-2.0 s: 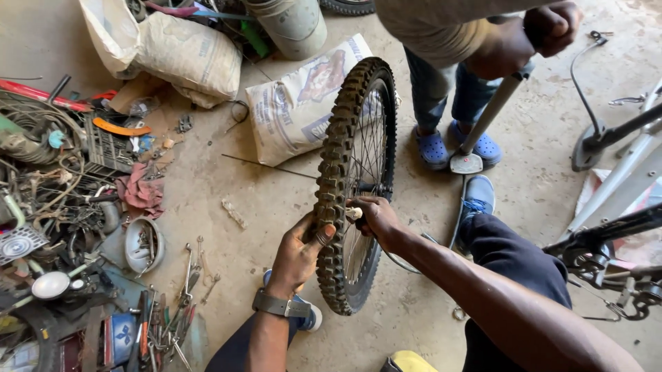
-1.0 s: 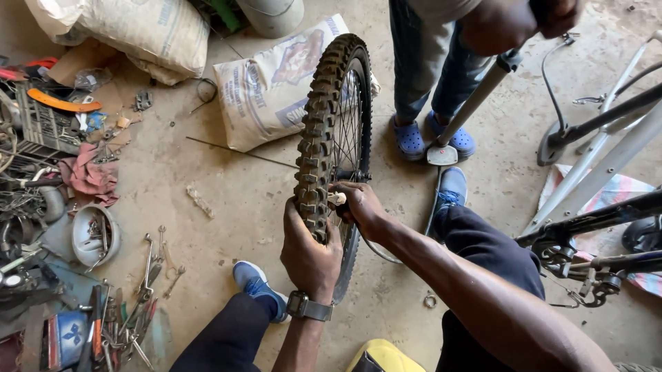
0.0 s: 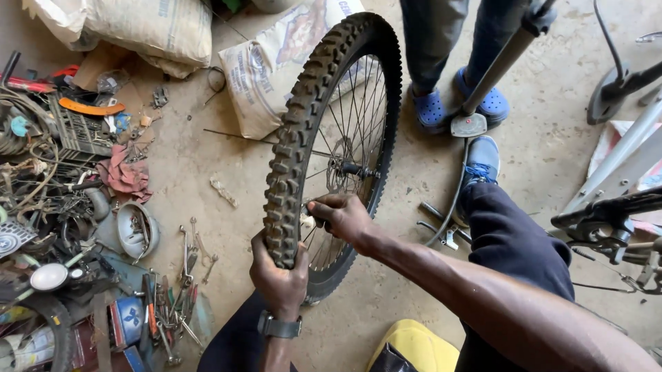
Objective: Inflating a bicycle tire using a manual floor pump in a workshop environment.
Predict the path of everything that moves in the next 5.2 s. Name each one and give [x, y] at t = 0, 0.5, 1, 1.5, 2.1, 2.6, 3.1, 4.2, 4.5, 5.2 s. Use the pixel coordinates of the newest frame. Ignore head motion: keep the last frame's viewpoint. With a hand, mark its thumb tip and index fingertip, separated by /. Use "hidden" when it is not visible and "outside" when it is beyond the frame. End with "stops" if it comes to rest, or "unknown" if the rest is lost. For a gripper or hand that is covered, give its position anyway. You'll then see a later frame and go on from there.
bicycle wheel with knobby tire: [333, 157] [329, 152] [325, 154] [322, 156] [320, 159] [319, 158] [319, 158] [319, 156] [320, 156] [319, 166]
left hand: [299, 247]/[276, 229] [295, 257]/[272, 247] [299, 253]/[274, 245] [299, 255]/[274, 244] [300, 252]/[272, 242] [302, 252]/[270, 239] [302, 252]/[269, 237] [303, 249]/[271, 235] [303, 247]/[272, 235] [298, 246]/[298, 231]
right hand: [311, 207]/[305, 212] [304, 220]/[303, 221] [305, 217]/[305, 218] [306, 216]/[305, 218] [305, 216]/[305, 220] [306, 214]/[306, 220] [306, 214]/[306, 219] [307, 212]/[306, 214] [307, 211]/[307, 215] [318, 203]/[310, 206]

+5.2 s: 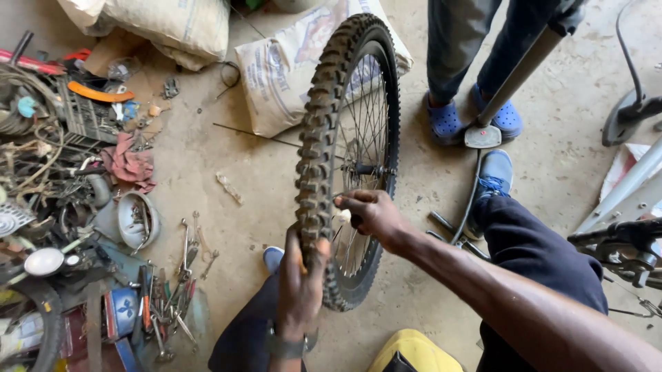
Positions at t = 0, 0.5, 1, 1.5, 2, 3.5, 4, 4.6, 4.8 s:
bicycle wheel with knobby tire: [349, 162] [352, 201] [359, 247] [369, 227] [389, 199] [390, 175] [393, 181] [389, 181] [385, 183]
pump hose with nozzle: [354, 216] [362, 220] [372, 222] [366, 224] [361, 220] [353, 232] [355, 231] [354, 235] [353, 241]
left hand: [323, 244]/[322, 229] [329, 237]/[324, 216] [360, 266]/[307, 234] [356, 258]/[321, 238] [352, 252]/[332, 229] [337, 263]/[330, 241] [340, 265]/[334, 242] [338, 267]/[332, 247] [336, 270]/[328, 249]
right hand: [341, 201]/[332, 203] [351, 204]/[343, 209] [362, 212]/[353, 221] [357, 215]/[345, 213] [359, 208]/[342, 211] [348, 218]/[346, 228] [349, 217]/[347, 226] [345, 221]/[349, 232] [342, 225]/[353, 242]

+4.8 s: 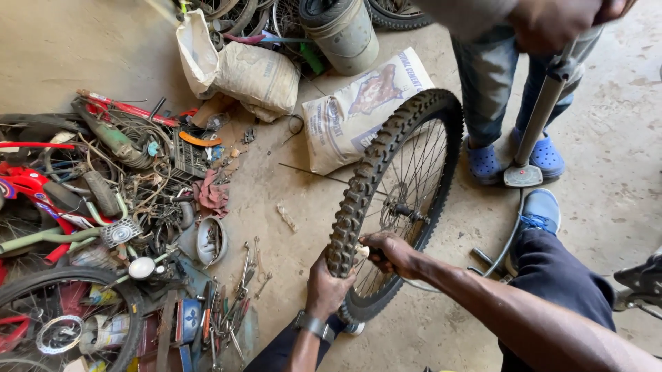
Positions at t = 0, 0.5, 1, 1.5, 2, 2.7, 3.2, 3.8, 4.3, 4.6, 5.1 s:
bicycle wheel with knobby tire: [396, 205] [381, 226] [377, 227] [382, 229] [382, 227] [387, 216] [390, 222] [378, 226] [381, 225] [384, 224] [393, 226]
pump hose with nozzle: [371, 253] [367, 258] [370, 256] [377, 255] [379, 257] [364, 255] [386, 250] [373, 253] [378, 253] [378, 253] [395, 249]
left hand: [354, 273]/[349, 255] [351, 278]/[343, 255] [351, 276]/[345, 259] [359, 270]/[345, 256] [366, 266]/[342, 242] [359, 260]/[339, 238] [358, 243]/[368, 243] [338, 254]/[353, 237] [343, 254]/[360, 230] [348, 255]/[367, 233] [367, 239]/[371, 247]
right hand: [363, 240]/[371, 253] [359, 248]/[360, 257] [359, 243]/[364, 253] [367, 242]/[369, 254] [370, 238]/[371, 243] [363, 243]/[360, 254] [381, 236]/[377, 251] [374, 260]/[366, 234] [368, 258]/[372, 253] [368, 256]/[369, 244] [386, 246]/[386, 246]

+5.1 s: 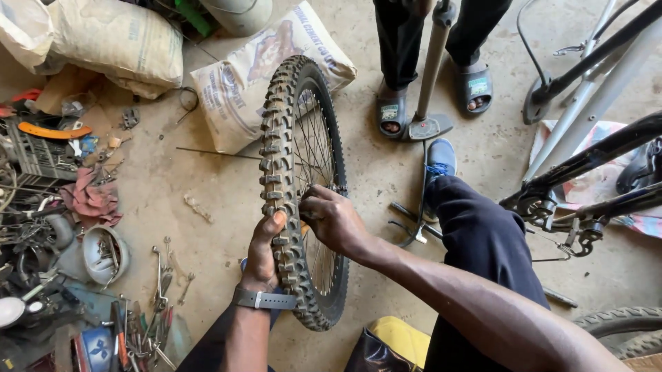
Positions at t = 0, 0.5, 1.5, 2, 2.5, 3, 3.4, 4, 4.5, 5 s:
left hand: [279, 210]/[285, 218] [279, 212]/[291, 205] [277, 209]/[290, 197] [277, 210]/[288, 199] [273, 208]/[288, 203] [287, 214]/[299, 207] stops
right hand: [302, 214]/[301, 213] [302, 209]/[301, 210] [302, 206]/[299, 207] [301, 207]/[297, 206] [298, 197]/[289, 186] [266, 177]/[284, 171] [254, 182]/[276, 185] [253, 179]/[280, 192] stops

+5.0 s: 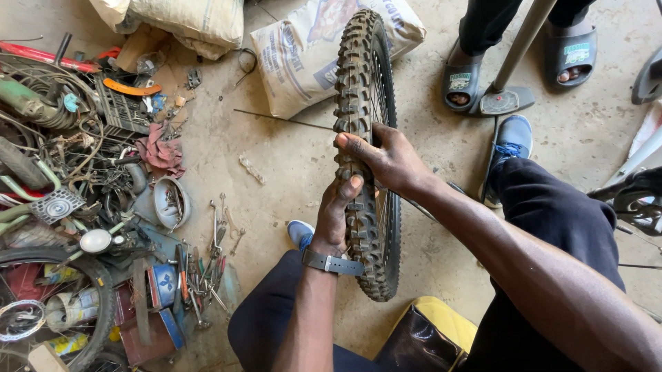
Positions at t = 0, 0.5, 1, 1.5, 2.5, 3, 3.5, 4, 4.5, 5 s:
bicycle wheel with knobby tire: [368, 155] [369, 156] [369, 155] [371, 156] [364, 142] [379, 134] [373, 138] stops
pump hose with nozzle: [382, 187] [382, 187] [382, 187] [382, 187] [367, 189] [366, 183] stops
left hand: [357, 179]/[363, 172] [356, 181]/[363, 176] [356, 178]/[361, 178] [357, 180]/[368, 172] [323, 194]/[332, 163] [333, 193]/[345, 156] [330, 193]/[337, 160] [337, 202]/[343, 158] [331, 191]/[336, 158] [334, 191]/[339, 158]
right hand: [329, 141]/[353, 159] [331, 141]/[351, 157] [331, 142]/[350, 157] [335, 145]/[350, 155] [372, 184]/[358, 180] [371, 183]/[355, 163] [373, 189]/[352, 164] [378, 183]/[356, 165] [373, 172]/[364, 168] [366, 176]/[357, 172]

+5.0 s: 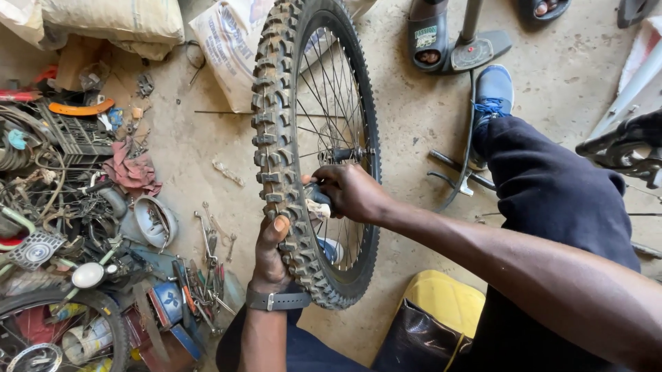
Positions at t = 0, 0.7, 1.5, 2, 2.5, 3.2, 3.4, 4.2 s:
pump hose with nozzle: [320, 196] [319, 199] [320, 200] [319, 204] [317, 205] [332, 233] [330, 233] [336, 214]
left hand: [278, 225]/[287, 175] [281, 236]/[291, 178] [281, 238]/[288, 180] [311, 242]/[290, 177] [276, 240]/[297, 186] [278, 251]/[289, 229] [269, 254]/[273, 242] [285, 247]/[296, 241]
right hand: [323, 187]/[313, 183] [324, 191]/[313, 187] [323, 195]/[311, 188] [322, 195]/[310, 190] [324, 196]/[310, 190] [328, 225]/[335, 187] [319, 227]/[332, 194] [334, 194]/[329, 201]

